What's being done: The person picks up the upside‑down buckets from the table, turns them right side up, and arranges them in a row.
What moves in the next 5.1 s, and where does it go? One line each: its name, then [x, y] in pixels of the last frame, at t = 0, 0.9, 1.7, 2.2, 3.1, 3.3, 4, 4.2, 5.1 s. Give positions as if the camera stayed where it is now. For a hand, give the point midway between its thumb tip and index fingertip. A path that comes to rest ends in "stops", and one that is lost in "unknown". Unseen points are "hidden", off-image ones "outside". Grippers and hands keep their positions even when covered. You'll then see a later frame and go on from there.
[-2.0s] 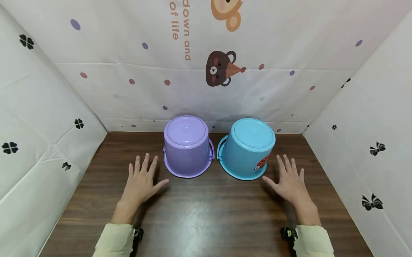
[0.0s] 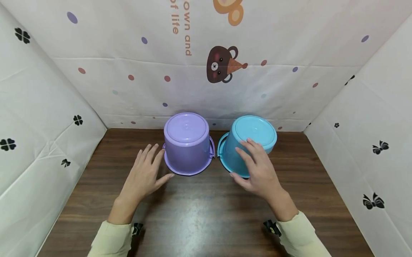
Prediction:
right hand: [235, 162] [213, 164] [210, 166] [210, 167] [210, 168] [210, 167] [208, 166] [208, 166] [209, 170]

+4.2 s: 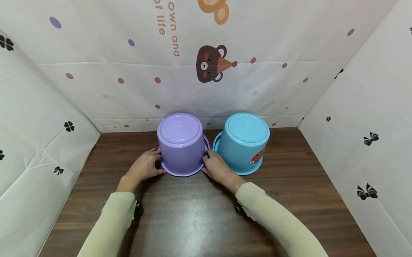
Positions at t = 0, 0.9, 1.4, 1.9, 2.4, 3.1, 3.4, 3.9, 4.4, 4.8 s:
left hand: [163, 167] [161, 171] [161, 169] [161, 169] [161, 169] [159, 170] [159, 171] [155, 169] stops
right hand: [204, 166] [204, 170] [203, 170] [204, 168] [205, 167] [205, 166] [207, 166] [208, 168] [210, 164] [211, 163]

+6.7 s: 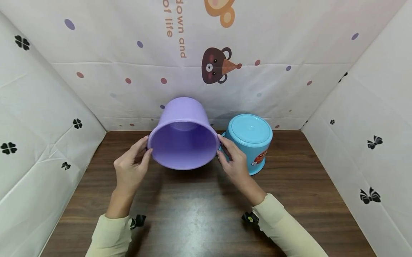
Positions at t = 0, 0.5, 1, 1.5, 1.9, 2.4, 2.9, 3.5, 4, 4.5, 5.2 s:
left hand: [148, 143] [147, 140] [147, 135] [148, 130] [150, 130] [152, 130] [154, 129] [155, 128] [157, 129] [160, 137] [160, 134]
right hand: [219, 144] [218, 140] [216, 134] [214, 128] [212, 126] [210, 123] [210, 124] [211, 124] [211, 129] [208, 136] [206, 133]

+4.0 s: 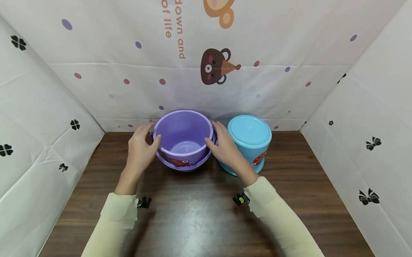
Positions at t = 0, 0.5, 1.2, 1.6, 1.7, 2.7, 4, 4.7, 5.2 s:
left hand: [155, 130] [159, 138] [159, 135] [157, 133] [157, 132] [153, 131] [198, 152] [222, 165] [227, 170]
right hand: [210, 130] [207, 137] [205, 134] [204, 132] [203, 131] [203, 131] [263, 144] [283, 150] [278, 156]

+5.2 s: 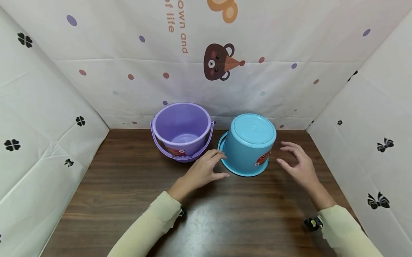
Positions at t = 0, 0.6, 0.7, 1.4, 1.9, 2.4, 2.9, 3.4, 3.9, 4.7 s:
right hand: [282, 156] [274, 161] [272, 162] [270, 162] [270, 165] [269, 165] [269, 167] [269, 167] [269, 167] [271, 171]

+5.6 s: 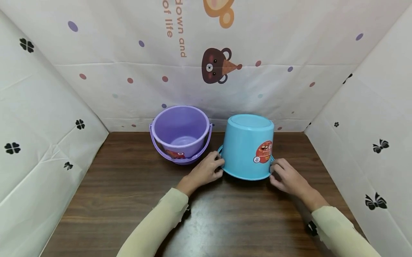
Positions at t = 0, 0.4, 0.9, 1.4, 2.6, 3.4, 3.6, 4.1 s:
blue plastic bucket: [248, 148] [247, 146] [247, 144] [247, 138] [247, 140] [247, 144] stops
left hand: [222, 169] [223, 169] [226, 168] [225, 163] [224, 149] [221, 137] [223, 135] [225, 128]
right hand: [274, 175] [275, 173] [277, 169] [279, 161] [281, 147] [282, 138] [281, 136] [281, 130]

